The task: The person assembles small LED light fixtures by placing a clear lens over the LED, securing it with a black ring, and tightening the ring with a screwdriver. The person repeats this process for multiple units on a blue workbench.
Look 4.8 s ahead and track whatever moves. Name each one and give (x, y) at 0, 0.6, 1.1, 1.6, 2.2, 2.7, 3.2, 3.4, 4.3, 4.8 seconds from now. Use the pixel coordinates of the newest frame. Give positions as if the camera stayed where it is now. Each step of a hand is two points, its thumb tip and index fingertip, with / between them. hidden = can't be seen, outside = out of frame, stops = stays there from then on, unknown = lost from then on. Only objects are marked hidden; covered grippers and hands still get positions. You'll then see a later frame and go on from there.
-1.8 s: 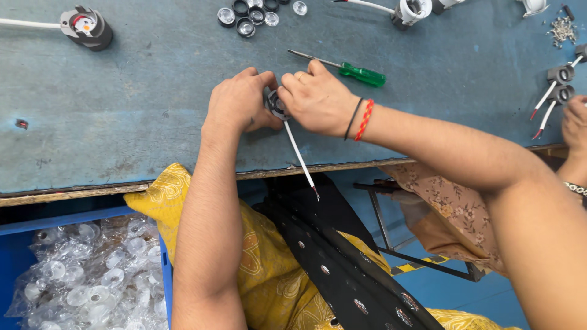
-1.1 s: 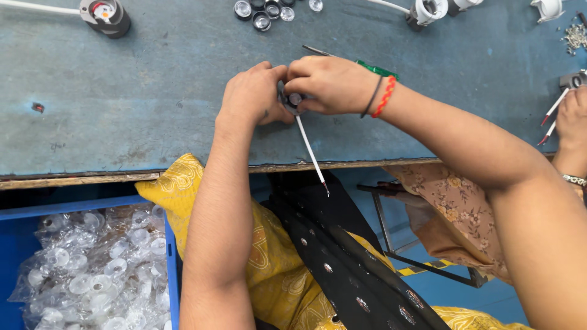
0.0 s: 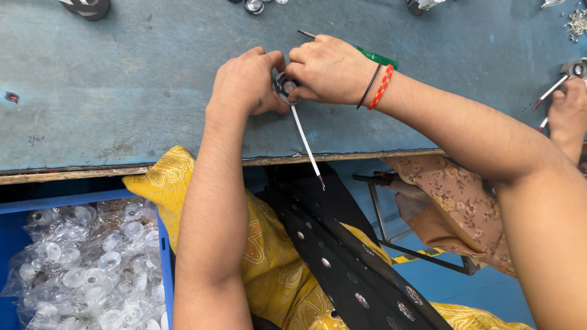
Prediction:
grey LED housing with white cable: (286, 86) (289, 89) (287, 85) (288, 85) (283, 82) (286, 83) (282, 77) (275, 64) (214, 3) (237, 8)
green-handled screwdriver: (359, 50) (359, 50) (359, 50) (359, 50) (359, 50) (359, 50) (359, 50) (355, 54) (317, 80) (324, 79)
black ring: (289, 87) (291, 88) (289, 85) (289, 84) (289, 84) (289, 83) (284, 77) (278, 65) (213, 2) (237, 10)
left hand: (283, 113)/(278, 69) (283, 113)/(280, 68) (283, 111)/(278, 66) (283, 112)/(279, 67) (283, 109)/(278, 67) (282, 110)/(275, 64) (279, 97)/(270, 62) (280, 83)/(267, 45) outside outside
right hand: (295, 100)/(297, 79) (303, 92)/(293, 79) (292, 94)/(300, 79) (290, 96)/(306, 77) (288, 88)/(299, 76) (299, 88)/(296, 78) (314, 68)/(310, 50) (346, 63)/(354, 38) (294, 97)/(291, 76) (292, 99)/(290, 77)

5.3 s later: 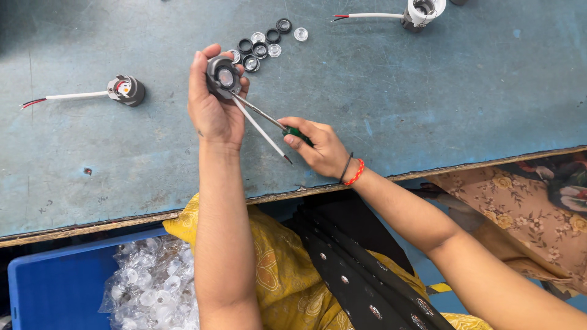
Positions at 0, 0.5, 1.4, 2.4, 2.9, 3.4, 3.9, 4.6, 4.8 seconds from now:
grey LED housing with white cable: (224, 77) (215, 55) (218, 66) (239, 73) (216, 66) (221, 66) (245, 72) (217, 73) (217, 73)
green-handled screwdriver: (284, 128) (282, 117) (276, 116) (284, 115) (284, 116) stops
black ring: (226, 77) (219, 57) (222, 66) (220, 66) (219, 65) (224, 66) (222, 69) (220, 73) (220, 73)
left hand: (194, 55)/(214, 45) (194, 42)/(210, 41) (189, 44)/(203, 37) (218, 40)/(224, 37) (188, 47)/(201, 40) (193, 45)/(207, 40) (216, 43)/(224, 39) (179, 53)/(202, 47) (181, 52)/(203, 47)
right hand: (287, 138)/(282, 120) (281, 134)/(275, 116) (271, 126)/(261, 118) (272, 123)/(261, 113) (276, 127)/(266, 118) (274, 126)/(266, 116) (271, 124)/(262, 114) (276, 126)/(267, 117) (278, 126)/(270, 116)

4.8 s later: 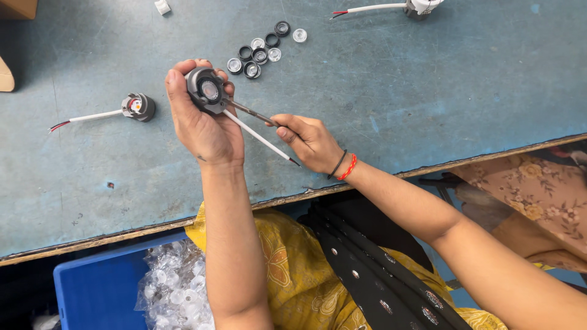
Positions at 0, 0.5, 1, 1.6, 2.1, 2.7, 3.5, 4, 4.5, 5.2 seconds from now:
grey LED housing with white cable: (206, 90) (214, 91) (228, 89) (235, 88) (191, 105) (227, 112) (258, 119) (259, 127) (270, 130) (270, 133)
green-handled screwdriver: (272, 123) (275, 123) (272, 126) (271, 131) (271, 122) (333, 87) stops
black ring: (209, 90) (217, 91) hidden hidden (194, 105) (229, 112) (261, 119) (259, 128) (269, 133) (268, 135)
left hand: (168, 77)/(190, 67) (182, 71)/(201, 66) (202, 67)/(215, 70) (214, 64)/(226, 68) (148, 88)/(179, 80) (196, 96)/(219, 90) (235, 103)/(252, 103) (230, 104)/(259, 103) (234, 103)/(271, 104) (240, 105)/(273, 105)
right hand: (279, 130)/(271, 121) (279, 130)/(272, 122) (275, 135)/(262, 128) (275, 136)/(261, 131) (287, 127)/(271, 123) (291, 103)/(285, 84) (267, 129)/(264, 110) (306, 89)/(300, 83) (299, 95)/(290, 94) (297, 94)/(289, 94)

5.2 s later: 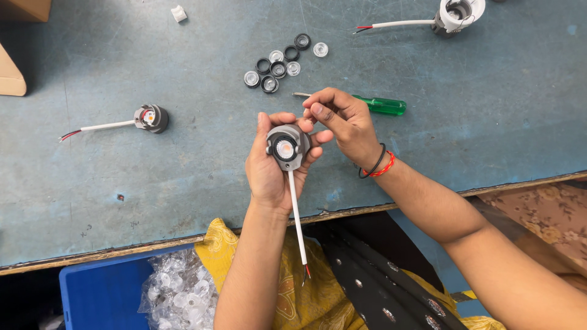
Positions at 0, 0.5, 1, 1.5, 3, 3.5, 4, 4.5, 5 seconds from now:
grey LED housing with white cable: (287, 147) (286, 144) (260, 125) (230, 136) (247, 145) (260, 148) (211, 160) (240, 156) (257, 148)
green-handled screwdriver: (355, 101) (355, 101) (355, 101) (341, 132) (294, 161) (301, 159) (340, 139) (388, 113) (388, 113)
black ring: (285, 148) (285, 145) (261, 124) (231, 141) hidden hidden (212, 161) (244, 154) (265, 145)
left hand: (257, 117)/(291, 119) (255, 116)/(289, 118) (234, 107)/(250, 98) (195, 108)/(227, 102) (227, 112)/(249, 109) (250, 130)/(267, 122) (184, 127)/(215, 120) (209, 120)/(246, 118) (224, 118)/(268, 114)
right hand: (317, 107)/(308, 106) (317, 105)/(308, 106) (350, 100)/(354, 82) (332, 149)/(321, 129) (300, 163)/(294, 164) (309, 163)/(300, 167) (340, 148)/(337, 139) (339, 130)/(336, 116) (278, 154)/(279, 145)

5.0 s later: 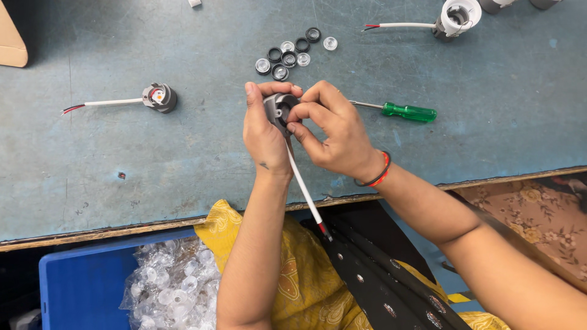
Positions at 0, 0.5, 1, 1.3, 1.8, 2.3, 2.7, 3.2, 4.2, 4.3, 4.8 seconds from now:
grey LED housing with white cable: (281, 112) (308, 101) (487, 62) (496, 63) (516, 65) stops
grey LED housing with white cable: (160, 97) (160, 97) (160, 97) (160, 97) (248, 127) (279, 132) (276, 129) (279, 127) (285, 132) stops
black ring: (285, 113) hidden hidden hidden (518, 64) stops
black ring: (280, 72) (280, 72) (280, 72) (280, 72) (280, 72) (280, 72) (275, 81) (321, 100) hidden hidden (309, 117)
clear lens: (280, 72) (280, 72) (280, 72) (280, 72) (280, 72) (280, 72) (280, 72) (280, 72) (309, 102) (311, 103) (317, 99)
black ring: (289, 60) (289, 60) (289, 60) (289, 60) (289, 60) (289, 60) (280, 69) (278, 76) stops
left hand: (242, 88)/(283, 90) (270, 78)/(301, 67) (247, 67)/(245, 59) (162, 113)/(141, 82) (260, 127)/(249, 126) (297, 144)/(287, 108) (300, 142)/(282, 112) (299, 144)/(284, 109) (296, 154)/(290, 115) stops
right hand: (291, 127)/(295, 118) (302, 120)/(308, 77) (464, 70)/(490, 38) (469, 63)/(489, 37) (362, 106)/(355, 101) (286, 79)/(278, 70) (281, 90)/(279, 81) (318, 91)/(316, 85) (303, 110)/(307, 96) (306, 113)/(309, 97) (310, 110)/(313, 98)

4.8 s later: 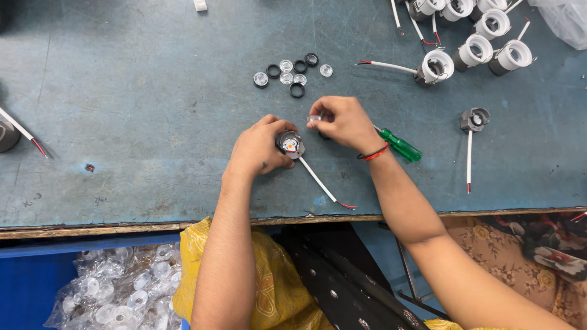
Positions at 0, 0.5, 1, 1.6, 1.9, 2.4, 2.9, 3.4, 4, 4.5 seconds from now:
grey LED housing with white cable: (290, 145) (290, 144) (293, 144) (293, 144) (298, 147) (302, 146) stops
black ring: (324, 134) (324, 134) (324, 134) (324, 134) (325, 131) (314, 129) (332, 145) (340, 150) (335, 146) (308, 146)
clear lens: (314, 120) (291, 144) (293, 143) (293, 144) (298, 146) (302, 146) stops
right hand: (309, 128)/(313, 117) (297, 151)/(296, 143) (311, 146)/(299, 138) (327, 134)/(320, 121) (327, 140)/(325, 119) (320, 141)/(318, 133) (348, 143)/(344, 133) (347, 149)/(345, 143) (339, 157)/(333, 138) (316, 156)/(308, 139)

